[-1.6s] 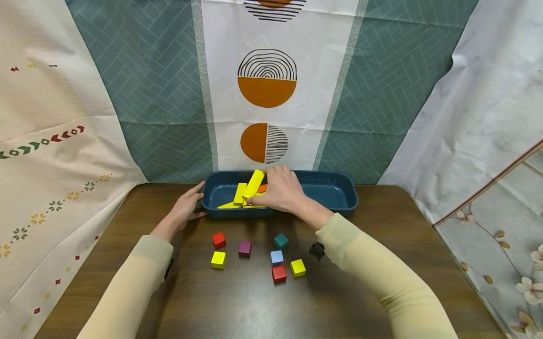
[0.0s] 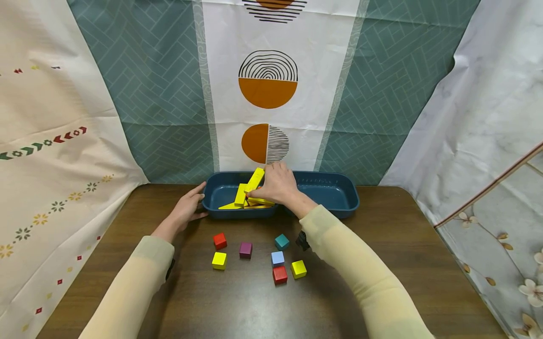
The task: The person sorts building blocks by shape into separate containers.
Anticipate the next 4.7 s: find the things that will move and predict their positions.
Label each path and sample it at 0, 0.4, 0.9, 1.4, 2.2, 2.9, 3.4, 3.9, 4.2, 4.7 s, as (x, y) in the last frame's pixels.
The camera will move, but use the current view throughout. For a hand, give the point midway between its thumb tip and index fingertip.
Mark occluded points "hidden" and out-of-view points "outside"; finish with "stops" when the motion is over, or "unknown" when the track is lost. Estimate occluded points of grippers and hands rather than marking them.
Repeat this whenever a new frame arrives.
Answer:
long yellow rectangular block: (255, 181) (255, 199) stops
right hand: (255, 185) (252, 181) (253, 180) (253, 178) (267, 173) (283, 172) (305, 170) (333, 168) (350, 166) (362, 165)

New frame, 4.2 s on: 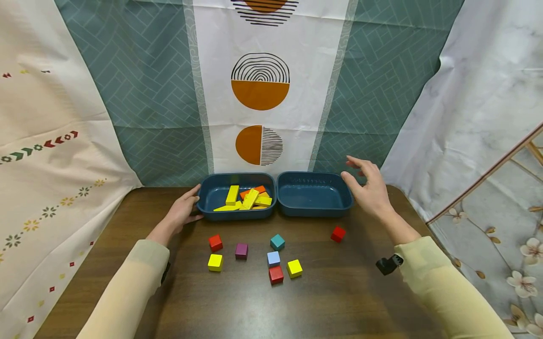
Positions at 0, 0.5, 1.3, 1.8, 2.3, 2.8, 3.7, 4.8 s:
left hand: (195, 191) (195, 191) (195, 191) (195, 191) (196, 190) (194, 190) (171, 175) (223, 219)
right hand: (342, 165) (354, 165) (358, 174) (351, 183) (349, 188) stops

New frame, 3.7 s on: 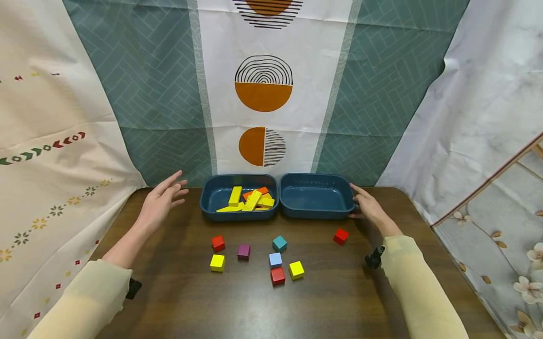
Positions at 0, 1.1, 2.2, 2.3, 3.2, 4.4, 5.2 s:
yellow cube: (218, 263) (218, 263) (218, 263) (218, 263) (218, 262) (248, 228) (280, 196)
left hand: (175, 176) (226, 219) (214, 255) (213, 256) (213, 262) (243, 231) (275, 198)

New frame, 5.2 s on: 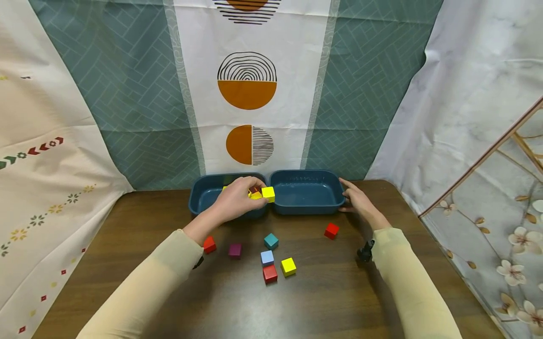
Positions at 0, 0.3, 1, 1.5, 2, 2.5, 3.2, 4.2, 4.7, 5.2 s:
yellow cube: (268, 194) (273, 190) (283, 193) stops
left hand: (263, 196) (270, 191) (279, 190) (275, 183) (269, 178) (259, 176) (232, 187) (201, 226) (201, 242) (202, 246)

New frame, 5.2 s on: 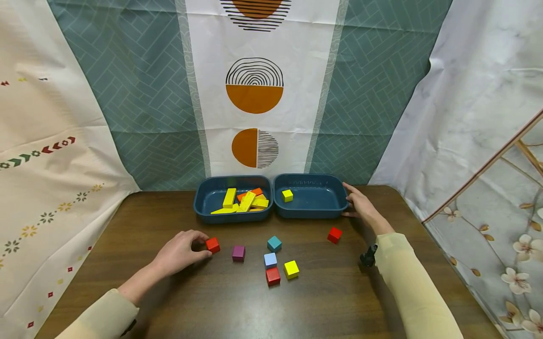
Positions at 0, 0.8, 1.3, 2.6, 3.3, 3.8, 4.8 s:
red cube: (213, 245) (213, 244) (212, 243) (229, 223) (250, 208) (268, 200) (284, 192)
left hand: (207, 247) (207, 248) (206, 249) (222, 227) (244, 212) (262, 203) (279, 195)

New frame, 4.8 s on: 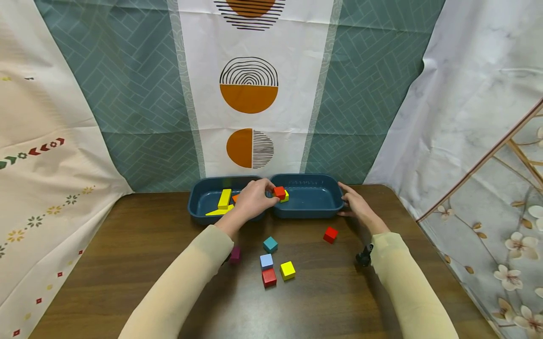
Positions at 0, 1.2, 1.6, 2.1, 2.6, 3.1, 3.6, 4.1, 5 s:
red cube: (279, 192) (294, 200) stops
left hand: (274, 195) (274, 192) (263, 199) (244, 211) (232, 219) (228, 235) (227, 251) (228, 256) (228, 256)

